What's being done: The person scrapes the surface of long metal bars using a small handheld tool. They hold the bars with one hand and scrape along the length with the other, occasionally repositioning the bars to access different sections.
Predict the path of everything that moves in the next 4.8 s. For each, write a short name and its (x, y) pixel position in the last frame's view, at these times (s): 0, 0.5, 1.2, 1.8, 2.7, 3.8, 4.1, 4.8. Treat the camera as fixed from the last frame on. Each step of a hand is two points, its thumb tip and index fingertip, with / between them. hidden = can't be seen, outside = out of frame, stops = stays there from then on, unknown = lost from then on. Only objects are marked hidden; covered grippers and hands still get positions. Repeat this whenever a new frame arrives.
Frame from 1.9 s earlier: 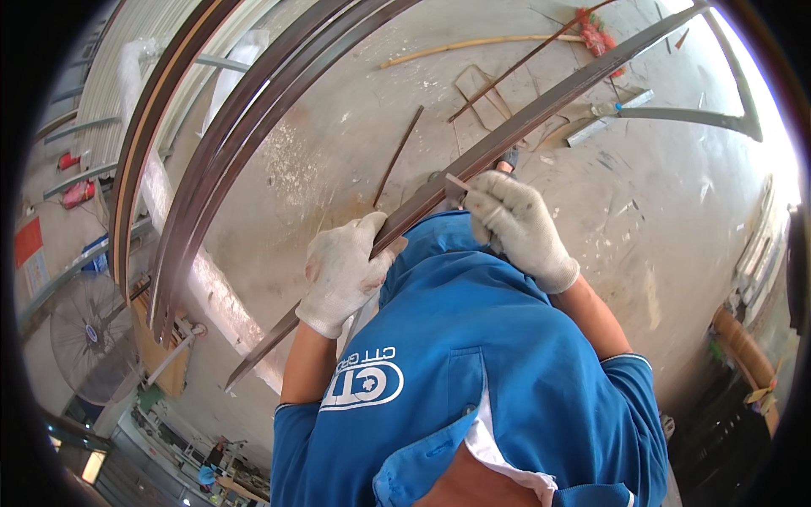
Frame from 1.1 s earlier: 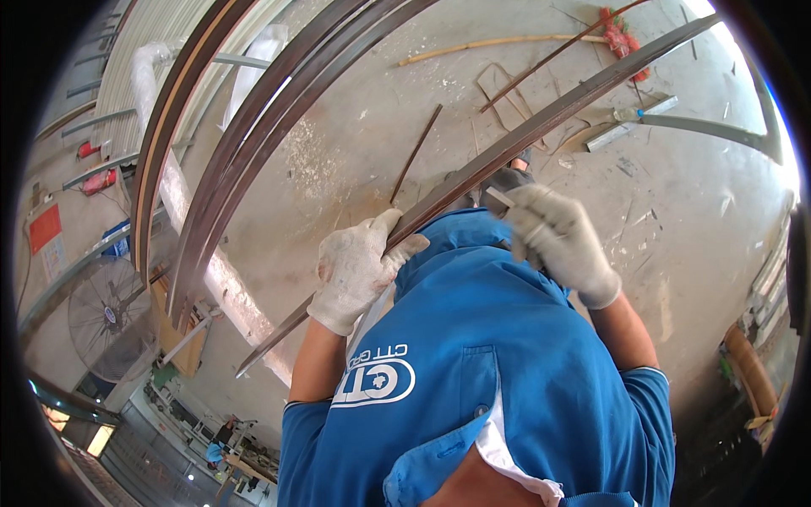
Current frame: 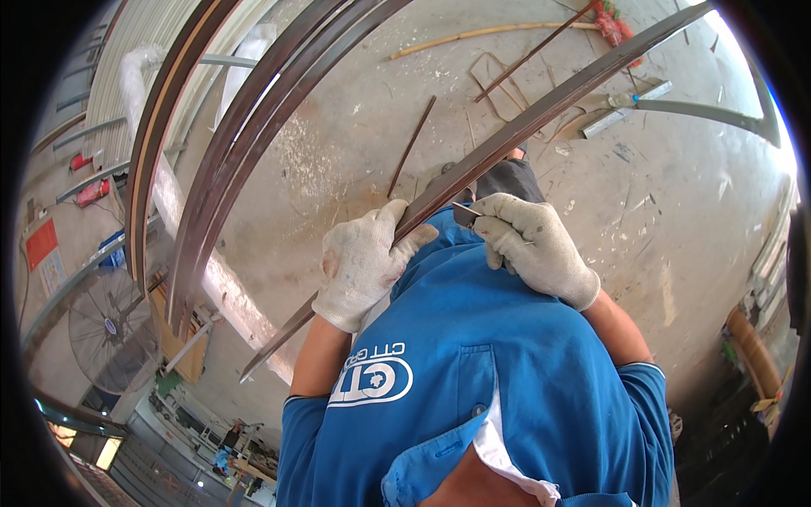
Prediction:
long dark brown bar: (476, 162) (477, 162) (478, 162) (476, 162) (471, 159) (478, 172) (477, 173) (507, 144)
small black scraper blade: (465, 215) (470, 205) (470, 207) (460, 202) (494, 145) (458, 225) (470, 221) (630, 130)
left hand: (443, 232)/(403, 220) (442, 232)/(402, 217) (442, 232)/(405, 220) (443, 234)/(404, 220) (441, 189)/(427, 178) (435, 240)/(421, 196) stops
right hand: (486, 225)/(473, 223) (487, 216)/(477, 219) (487, 218)/(471, 201) (478, 215)/(466, 211) (509, 155)/(492, 163) (476, 236)/(460, 223) (487, 234)/(474, 222) (632, 124)/(621, 108)

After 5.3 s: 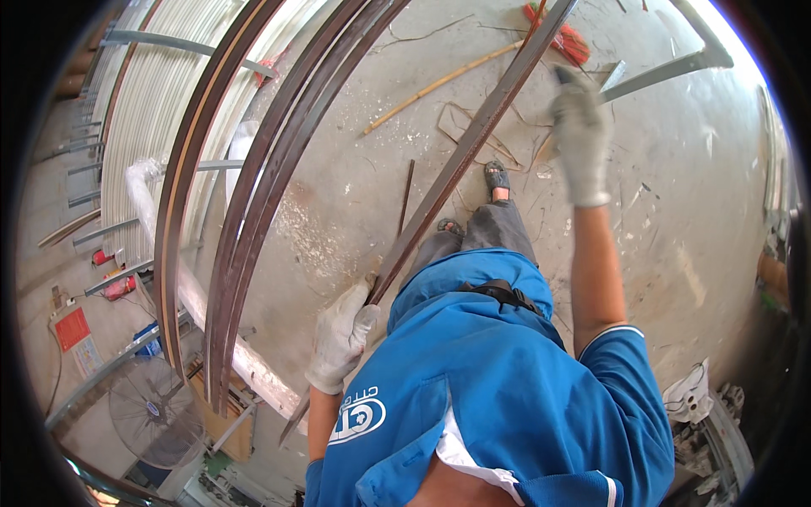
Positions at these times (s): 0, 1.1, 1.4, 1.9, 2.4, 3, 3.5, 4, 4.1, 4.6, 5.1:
long dark brown bar: (444, 185) (442, 186) (438, 196) stops
small black scraper blade: (563, 79) (481, 187) (460, 217) (455, 215) (456, 206) (454, 213) (454, 222) (450, 219) (450, 217) (438, 224) (454, 188)
left hand: (380, 307)/(367, 283) (398, 272)/(379, 240) (403, 266)/(385, 238) (407, 261)/(387, 233) (410, 261)/(389, 234) (408, 261)/(390, 235) stops
right hand: (557, 93)/(552, 80) (494, 195)/(481, 197) (475, 225)/(465, 224) (473, 225)/(460, 222) (471, 214)/(456, 211) (472, 221)/(458, 222) (469, 231)/(455, 227) (469, 226)/(454, 223) (467, 223)/(453, 220) (455, 229)/(446, 235) (467, 199)/(456, 206)

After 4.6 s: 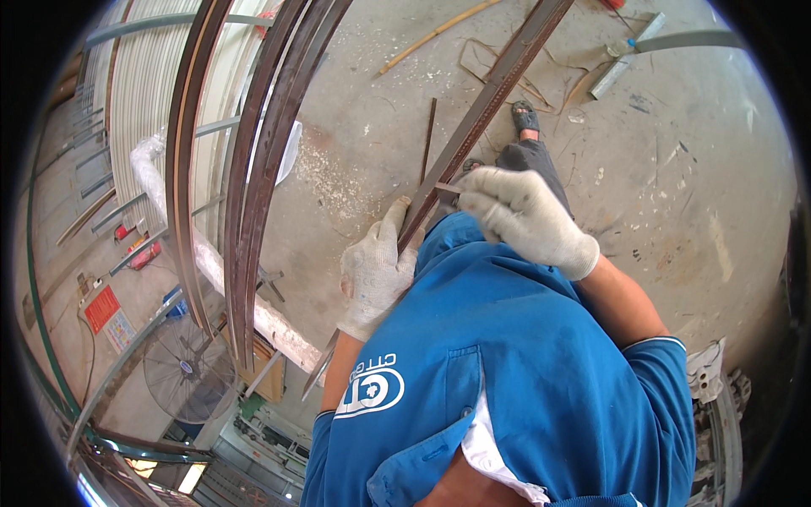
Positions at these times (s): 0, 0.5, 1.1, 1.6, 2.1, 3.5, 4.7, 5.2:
long dark brown bar: (447, 161) (449, 160) (456, 148) (457, 139) (484, 119) (476, 123) (478, 125) (480, 110)
small black scraper blade: (447, 195) (466, 154) (457, 169) (544, 9) (683, 6) (502, 173) (530, 142) (694, 108)
left hand: (417, 230)/(401, 198) (418, 233)/(400, 204) (418, 232)/(398, 205) (414, 231)/(397, 204) (444, 232)/(403, 196) (433, 174)/(430, 160) (432, 179)/(433, 161) (427, 178)/(430, 161)
right hand: (466, 202)/(458, 206) (481, 169)/(469, 175) (476, 176)/(463, 178) (558, 31)/outside unknown

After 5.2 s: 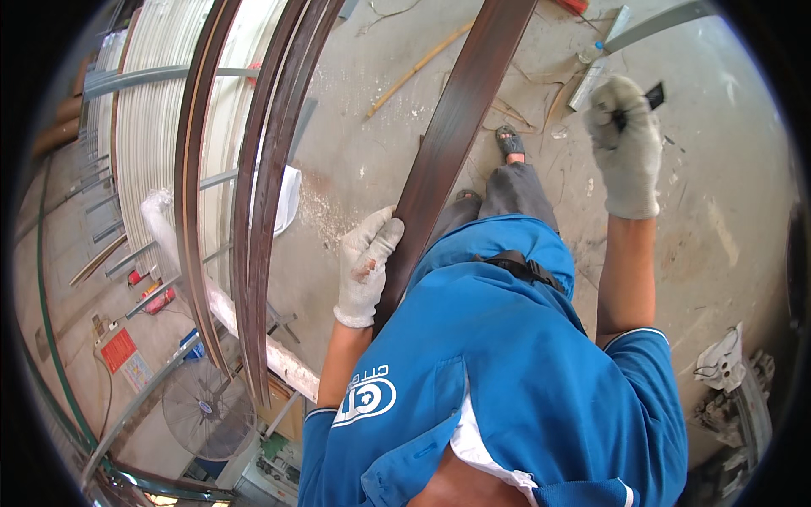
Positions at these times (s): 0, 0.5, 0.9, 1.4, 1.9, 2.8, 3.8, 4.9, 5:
long dark brown bar: (440, 155) (441, 139) (437, 145) (433, 153) (434, 156) (440, 153) (440, 153) (506, 3) outside
small black scraper blade: (640, 105) (599, 103) (563, 103) (517, 107) (533, 92) (531, 101) (536, 101) (609, 19) (619, 2)
left hand: (398, 224)/(403, 208) (395, 223)/(402, 214) (392, 222)/(403, 218) (390, 224)/(400, 216) (394, 222)/(406, 216) (394, 225)/(403, 217) (403, 224)/(409, 217) (495, 85)/(475, 7) (498, 84)/(478, 7)

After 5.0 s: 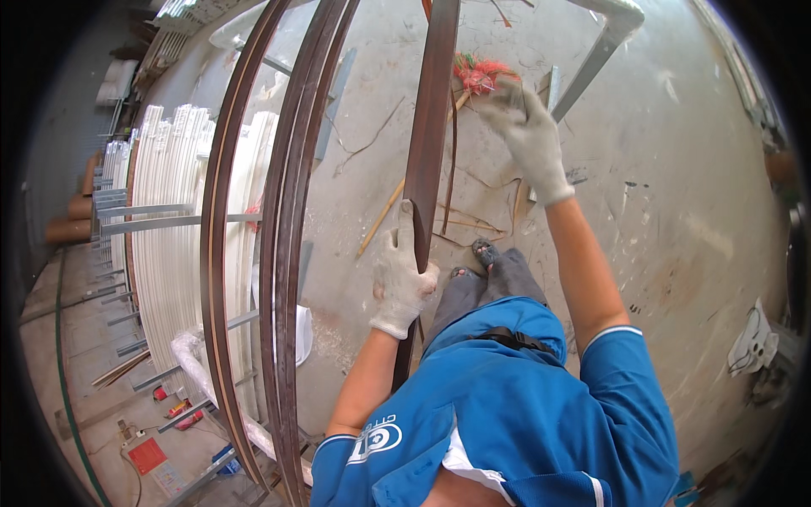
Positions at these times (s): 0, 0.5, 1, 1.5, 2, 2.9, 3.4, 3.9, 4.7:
long dark brown bar: (423, 180) (436, 114) (431, 32) (449, 34) (443, 51) (446, 50) (446, 53) (443, 64) (430, 90)
small black scraper blade: (514, 133) (536, 23) outside outside outside outside outside (481, 29) outside
left hand: (430, 263)/(399, 202) (447, 203)/(412, 141) (439, 113)/(406, 68) (453, 127)/(416, 102) (449, 122)/(412, 101) (456, 124)/(416, 94) (459, 126)/(419, 96) (454, 125)/(412, 90) (422, 197)/(391, 161)
right hand: (481, 113)/(498, 84) (513, 27)/(507, 33) outside outside outside outside (475, 66)/(442, 63) (461, 31)/(462, 22) outside

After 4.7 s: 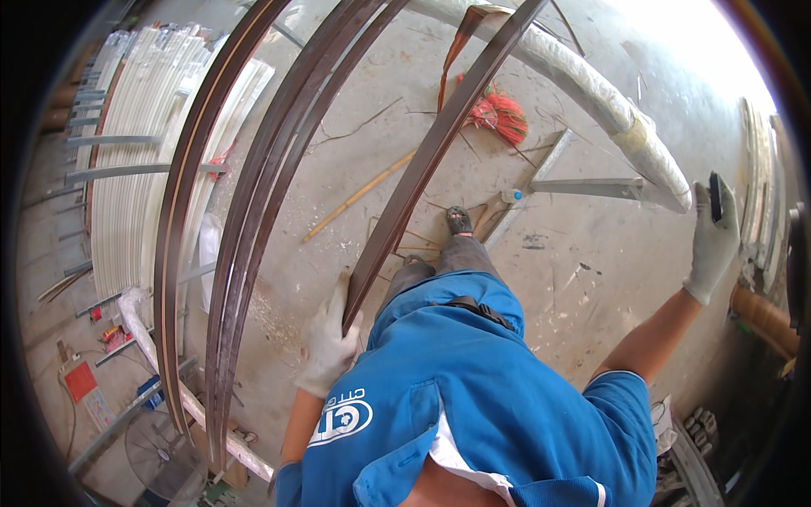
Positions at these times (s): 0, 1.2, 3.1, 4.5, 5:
long dark brown bar: (408, 193) (450, 161) (399, 232) (458, 112) (453, 135)
small black scraper blade: (716, 198) outside (433, 241) (604, 6) hidden
left hand: (358, 316)/(340, 271) (379, 320)/(355, 290) (377, 307)/(355, 271) (377, 286)/(358, 268) (374, 298)/(356, 268)
right hand: (696, 184)/(710, 174) outside (424, 235)/(433, 221) outside outside

